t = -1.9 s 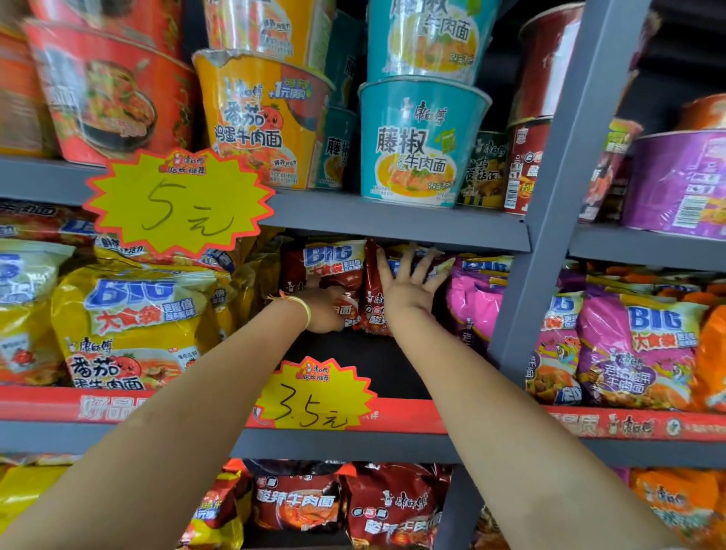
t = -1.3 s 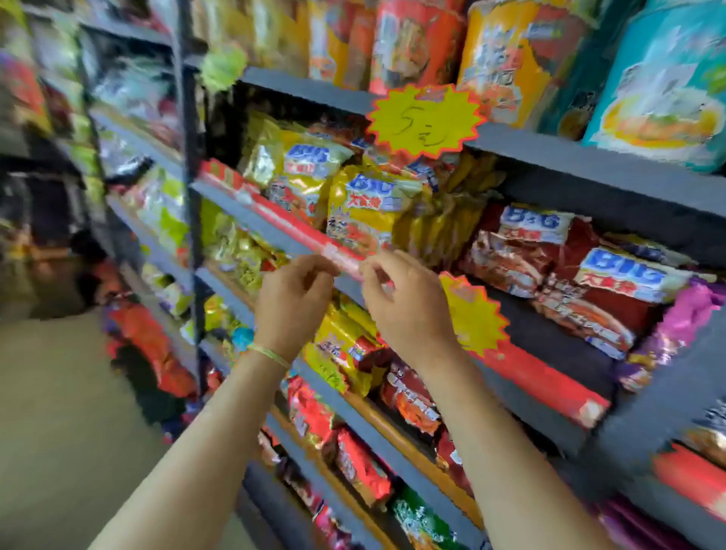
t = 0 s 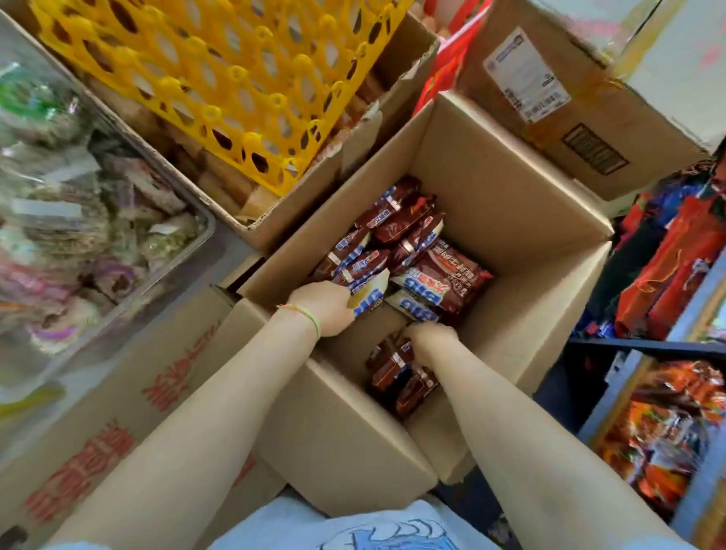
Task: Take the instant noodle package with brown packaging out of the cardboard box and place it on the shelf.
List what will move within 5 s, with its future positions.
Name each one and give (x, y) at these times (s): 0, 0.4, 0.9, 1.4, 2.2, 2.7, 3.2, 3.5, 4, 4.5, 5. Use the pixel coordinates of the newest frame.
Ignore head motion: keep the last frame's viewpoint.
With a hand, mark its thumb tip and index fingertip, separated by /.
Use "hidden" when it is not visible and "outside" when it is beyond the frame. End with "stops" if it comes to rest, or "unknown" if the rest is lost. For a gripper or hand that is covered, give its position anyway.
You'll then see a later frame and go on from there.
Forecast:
brown instant noodle packet: (365, 295) (394, 313) (366, 275) (360, 276) (441, 208) (715, 373) hidden hidden hidden hidden hidden
left hand: (350, 305)/(341, 301) (387, 314)/(376, 272) (372, 271)/(355, 250) (371, 266)/(350, 249) (430, 233)/(433, 207) (676, 477)/(645, 393) unknown
right hand: (415, 367)/(409, 334) (411, 289)/(410, 300) (440, 286)/(447, 279) (429, 345)/(431, 342) (577, 242)/(557, 259) outside unknown

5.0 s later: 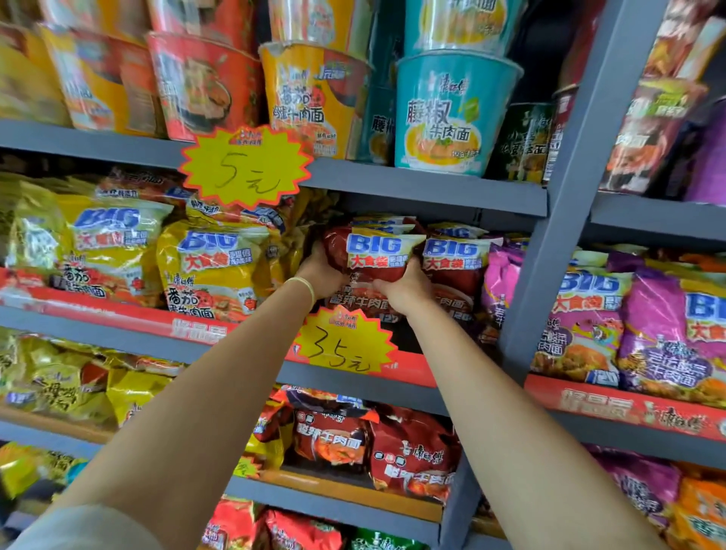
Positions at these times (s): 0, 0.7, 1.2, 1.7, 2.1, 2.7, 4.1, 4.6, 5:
brown instant noodle packet: (372, 270) (369, 283) (372, 281) (367, 260) (364, 260) (388, 276) stops
left hand: (351, 280)/(320, 241) (325, 270)/(325, 277) (341, 282)/(341, 280) (364, 274)/(359, 235) (370, 276)/(357, 236) (275, 349)/(290, 341) unknown
right hand: (370, 278)/(408, 259) (397, 280)/(410, 273) (388, 288)/(373, 278) (375, 283)/(375, 244) (367, 285)/(374, 251) (337, 328)/(312, 334) unknown

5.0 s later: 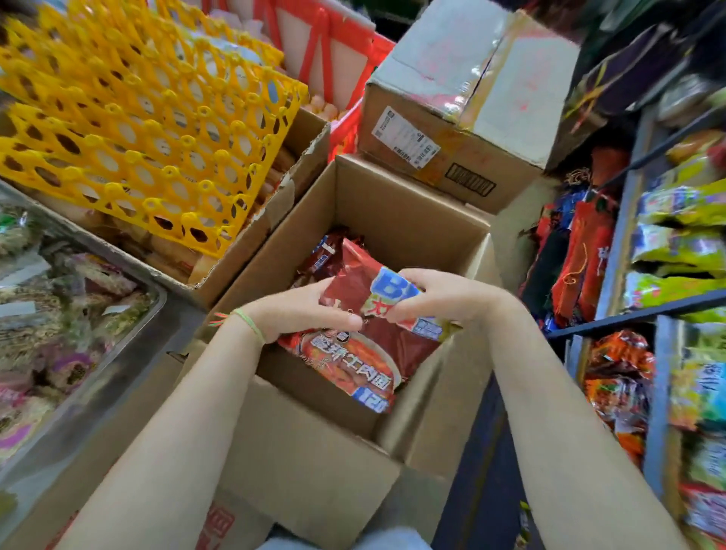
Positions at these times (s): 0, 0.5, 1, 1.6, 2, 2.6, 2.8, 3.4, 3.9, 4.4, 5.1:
brown instant noodle packet: (365, 331) (683, 478) outside hidden hidden hidden hidden hidden hidden hidden hidden
brown instant noodle packet: hidden (703, 446) outside hidden hidden hidden hidden hidden hidden hidden hidden
left hand: (363, 320)/(369, 296) (639, 457)/(621, 416) outside unknown
right hand: (384, 319)/(385, 303) outside/(713, 435) unknown

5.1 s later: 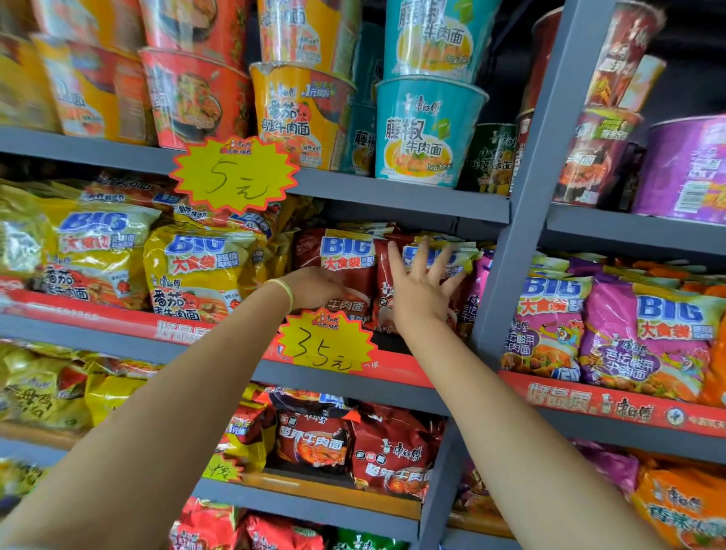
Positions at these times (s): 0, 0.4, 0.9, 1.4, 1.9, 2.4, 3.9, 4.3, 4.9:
brown instant noodle packet: (422, 284) (437, 291) stops
left hand: (341, 296)/(340, 290) (305, 258)/(311, 266) outside unknown
right hand: (398, 311)/(396, 238) (358, 273)/(354, 283) outside unknown

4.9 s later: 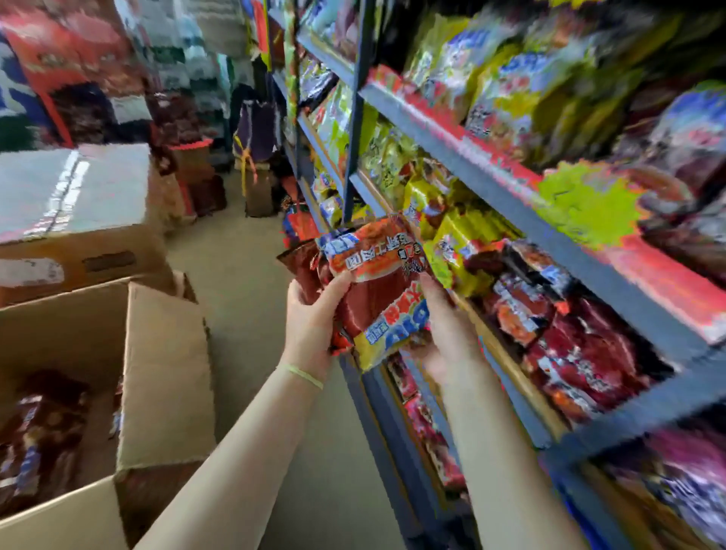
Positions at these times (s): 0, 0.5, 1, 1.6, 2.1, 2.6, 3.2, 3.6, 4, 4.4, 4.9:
brown instant noodle packet: (377, 289) (445, 259) (399, 245) (470, 204) (685, 82) (654, 148) outside hidden hidden hidden hidden
brown instant noodle packet: (309, 274) (371, 257) (358, 192) (405, 176) (466, 210) (510, 195) (570, 126) (701, 96) (627, 134) (648, 141) (657, 109)
left hand: (355, 276)/(337, 268) (380, 231)/(398, 243) (368, 185)/(403, 218) (440, 187)/(456, 202) (474, 188)/(487, 206) (521, 170)/(526, 191) (563, 107)/(580, 101) (593, 154)/(599, 125) (567, 178)/(590, 154) (612, 167)/(610, 148) (552, 158)/(560, 150)
right hand: (414, 272)/(411, 295) (481, 261)/(511, 251) (424, 207)/(425, 194) (495, 177)/(501, 199) (667, 99)/outside (633, 152)/(655, 192) (663, 85)/(636, 126) (695, 115)/outside (628, 153)/(633, 178) (659, 152)/(689, 182) (648, 125)/(648, 151)

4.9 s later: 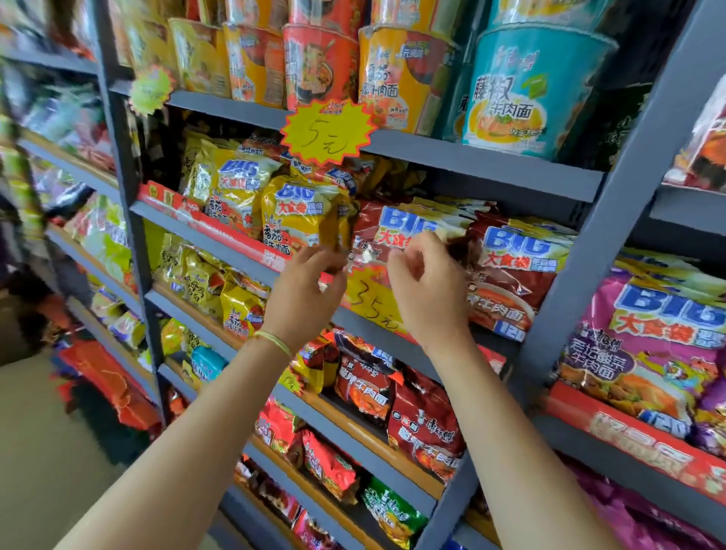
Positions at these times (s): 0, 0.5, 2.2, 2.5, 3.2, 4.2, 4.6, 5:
brown instant noodle packet: (397, 240) hidden hidden hidden hidden hidden (382, 229) (388, 240)
pair of brown noodle packets: hidden hidden hidden outside outside (438, 254) (450, 242) (461, 253)
left hand: (343, 273)/(346, 263) outside outside outside outside (402, 303)/(405, 245) (405, 260)/(411, 248) (412, 266)/(414, 236)
right hand: (396, 250)/(404, 270) outside unknown

